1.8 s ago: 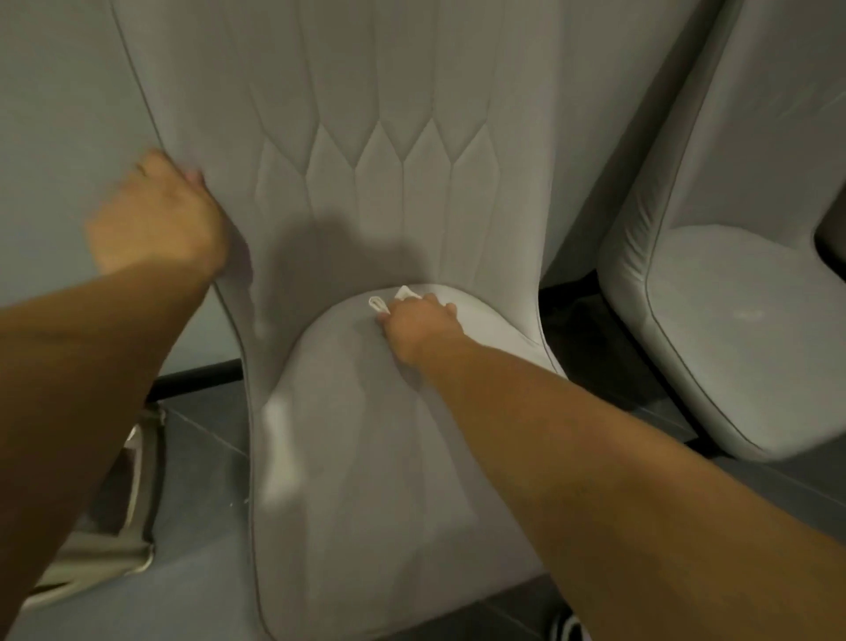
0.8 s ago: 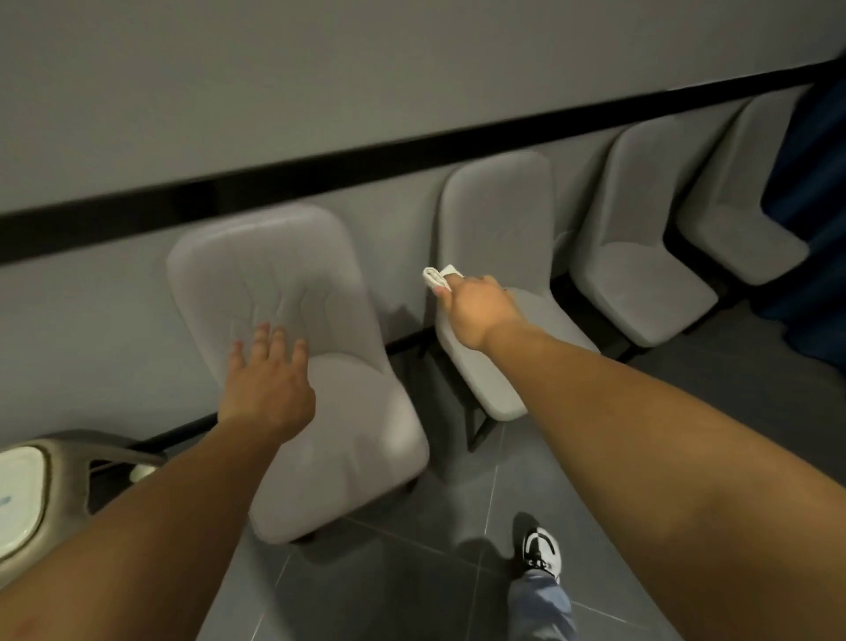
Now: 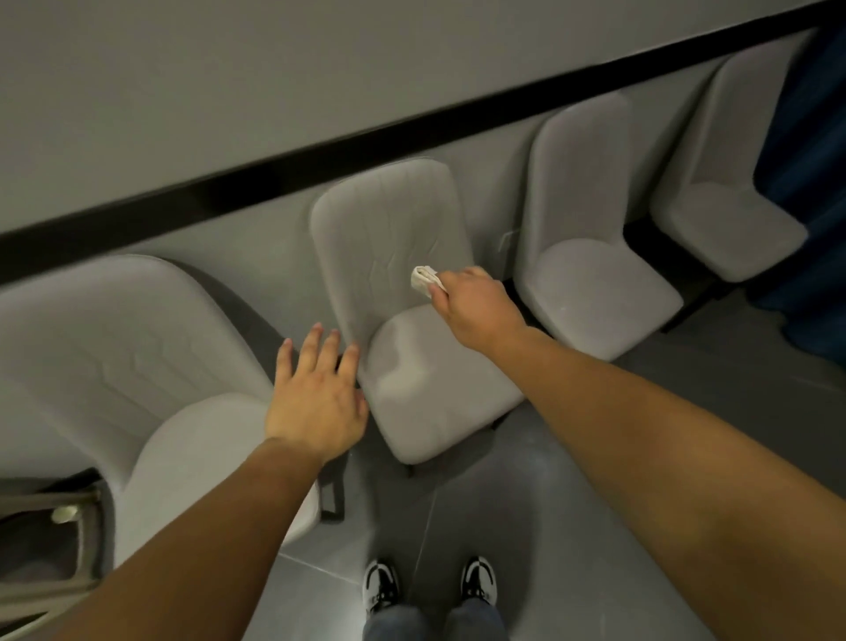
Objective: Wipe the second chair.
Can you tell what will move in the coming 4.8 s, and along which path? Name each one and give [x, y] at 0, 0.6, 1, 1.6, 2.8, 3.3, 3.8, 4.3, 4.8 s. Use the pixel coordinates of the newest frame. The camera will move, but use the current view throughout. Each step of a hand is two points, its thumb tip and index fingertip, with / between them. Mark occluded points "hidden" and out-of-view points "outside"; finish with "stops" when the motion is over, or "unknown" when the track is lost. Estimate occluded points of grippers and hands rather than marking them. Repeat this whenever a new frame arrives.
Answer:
white cleaning cloth: [427, 280] [430, 270] [461, 290] [417, 295] [396, 339] [387, 340] [423, 319] [423, 320] [433, 397]
left hand: [359, 392]/[349, 344] [354, 360]/[327, 336] [396, 377]/[358, 365] [395, 381]/[357, 374] [367, 361]/[354, 369] stops
right hand: [434, 283]/[445, 292] [436, 268]/[444, 282] [465, 284]/[469, 293] [424, 301]/[422, 296] [390, 353]/[390, 326] [374, 360]/[367, 342] [416, 327]/[417, 310] [415, 324]/[422, 312] [437, 419]/[425, 395]

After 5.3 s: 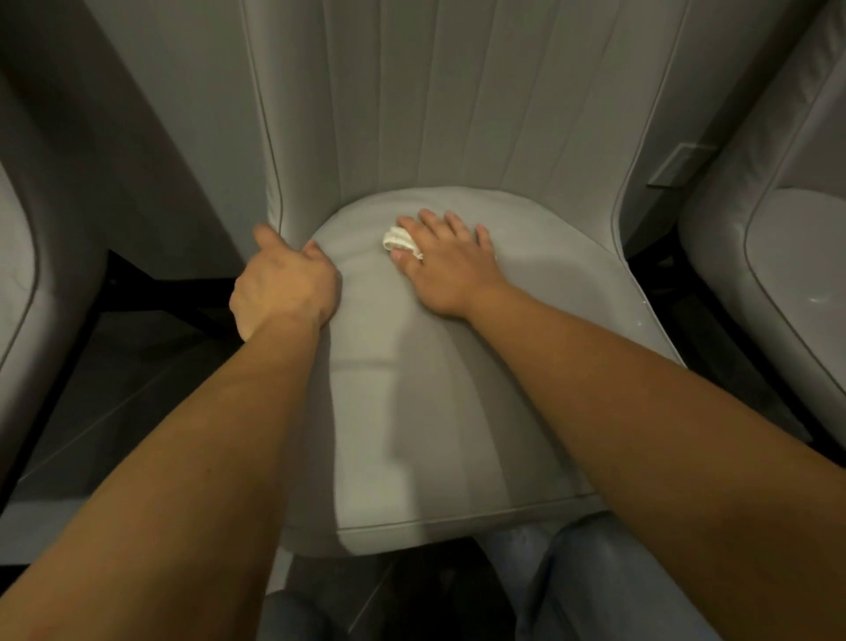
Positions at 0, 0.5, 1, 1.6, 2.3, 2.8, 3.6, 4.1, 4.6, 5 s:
white cleaning cloth: [404, 242] [418, 247] [426, 365] [404, 252] [400, 282] [427, 360] [487, 243] [526, 381] [499, 235] [545, 278]
left hand: [304, 242]/[273, 246] [298, 255]/[270, 278] [297, 256]/[275, 293] [295, 257]/[273, 291] [298, 289]/[256, 288] [299, 348]/[267, 352] [295, 342]/[262, 360] [292, 342]/[259, 362] [292, 340]/[256, 362] [289, 343]/[253, 368]
right hand: [395, 250]/[401, 221] [398, 259]/[396, 231] [411, 398]/[393, 337] [391, 260]/[388, 235] [381, 290]/[390, 253] [411, 389]/[391, 339] [481, 261]/[497, 234] [517, 456]/[513, 375] [492, 245]/[483, 216] [544, 304]/[525, 273]

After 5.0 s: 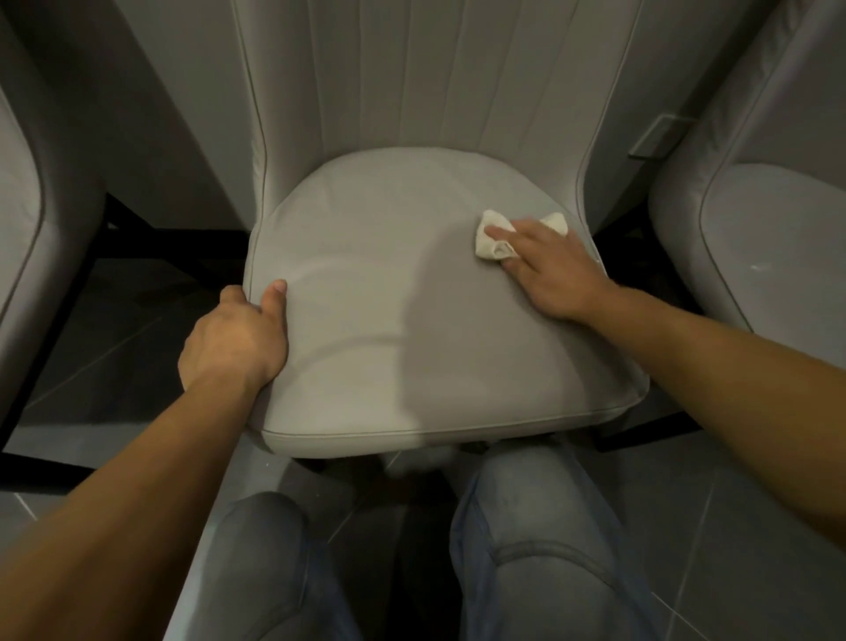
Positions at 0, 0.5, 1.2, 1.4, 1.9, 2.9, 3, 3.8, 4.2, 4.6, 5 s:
white cleaning cloth: [509, 234] [425, 343] [582, 347] [566, 277] [576, 255] [568, 274] [560, 245] [566, 351] [410, 391] [548, 387] [430, 381]
left hand: [274, 277]/[244, 301] [270, 278]/[241, 305] [272, 278]/[239, 303] [275, 280]/[239, 301] [276, 278]/[240, 303] [279, 278]/[242, 303] [279, 279]/[243, 305] [274, 277]/[242, 301] [274, 277]/[248, 304] [274, 278]/[246, 303] [271, 285]/[263, 295]
right hand: [506, 257]/[493, 229] [396, 399]/[390, 338] [556, 375]/[556, 331] [551, 292]/[560, 260] [571, 267]/[577, 235] [552, 300]/[564, 261] [548, 269]/[559, 236] [556, 386]/[546, 339] [392, 442]/[380, 381] [545, 435]/[521, 374] [415, 439]/[396, 378]

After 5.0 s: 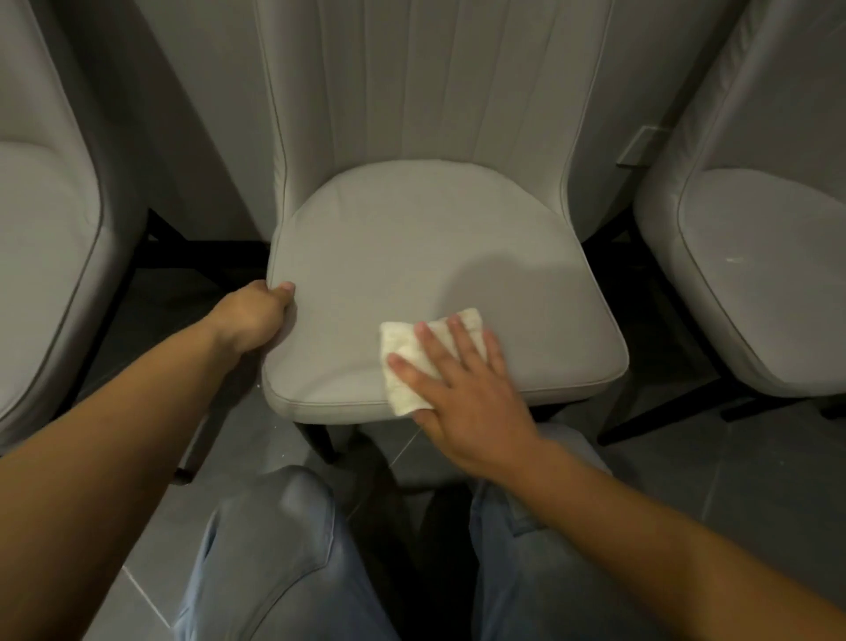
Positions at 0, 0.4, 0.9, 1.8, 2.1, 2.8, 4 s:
white cleaning cloth: [426, 357] [304, 296] [288, 254] [288, 330] [293, 220] [286, 241] [264, 29]
left hand: [288, 278]/[281, 289] [206, 316]/[222, 336] [38, 301]/outside [65, 289]/[5, 260] [62, 285]/[6, 260] [72, 288]/outside [291, 243]/[275, 278]
right hand: [413, 406]/[396, 355] [274, 331]/[268, 288] [264, 271]/[266, 218] [266, 379]/[251, 328] [271, 246]/[266, 208] [266, 272]/[258, 248] [248, 51]/outside

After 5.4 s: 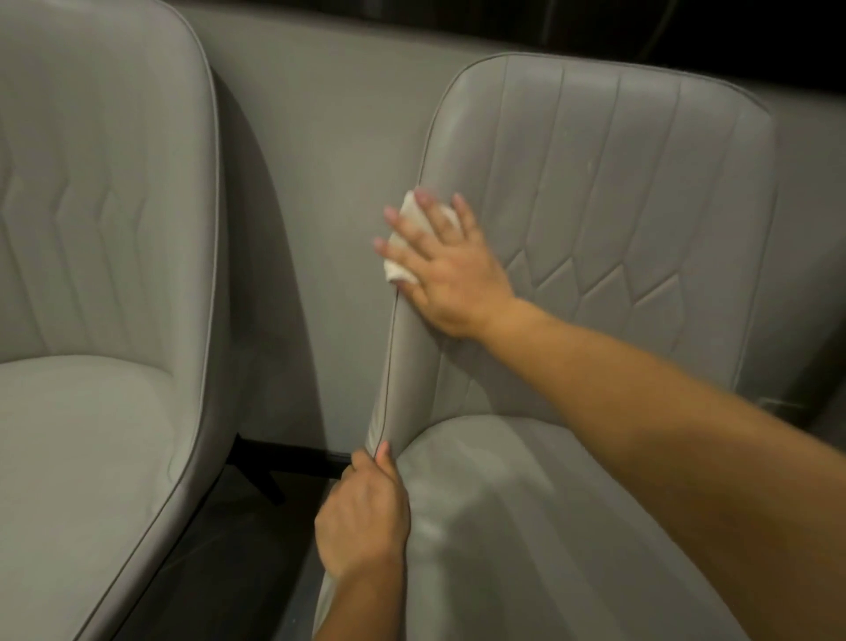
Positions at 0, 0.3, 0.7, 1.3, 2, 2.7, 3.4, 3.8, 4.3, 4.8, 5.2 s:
white cleaning cloth: [412, 238] [399, 268] [514, 30] [519, 84] [658, 101] [484, 166] [479, 323] [478, 347] [484, 356] [680, 64] [653, 121]
right hand: [397, 274]/[387, 236] [410, 277]/[406, 248] [503, 55]/[514, 28] [495, 134]/[489, 78] [624, 129]/[643, 95] [469, 210]/[450, 169] [460, 352]/[450, 315] [457, 382]/[444, 344] [503, 363]/[466, 352] [695, 93]/[691, 33] [601, 181]/[603, 126]

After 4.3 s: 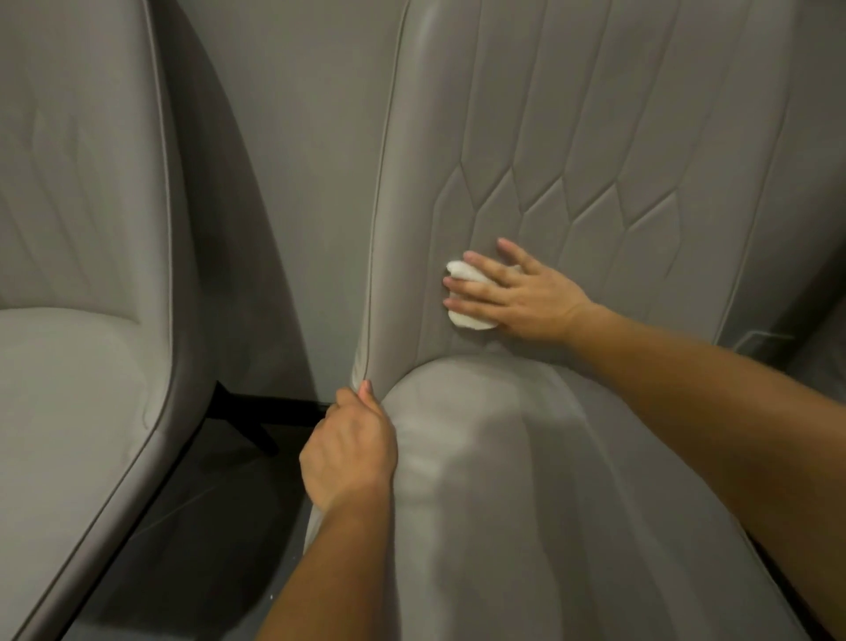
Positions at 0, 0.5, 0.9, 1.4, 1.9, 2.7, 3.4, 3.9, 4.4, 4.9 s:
white cleaning cloth: [471, 293] outside [658, 2] outside [523, 218] [431, 263] [446, 258] [428, 337] [417, 382] [478, 364]
left hand: [362, 384]/[362, 417] [361, 384]/[364, 422] [360, 381]/[364, 420] [362, 384]/[361, 419] [364, 383]/[361, 417] [384, 386]/[356, 414] stops
right hand: [490, 300]/[451, 289] outside [596, 82]/[600, 15] [601, 59]/outside [489, 258]/[484, 212] [398, 283]/[401, 243] [429, 268]/[453, 238] [447, 378]/[418, 323] [440, 391]/[418, 370] [466, 387]/[480, 355]

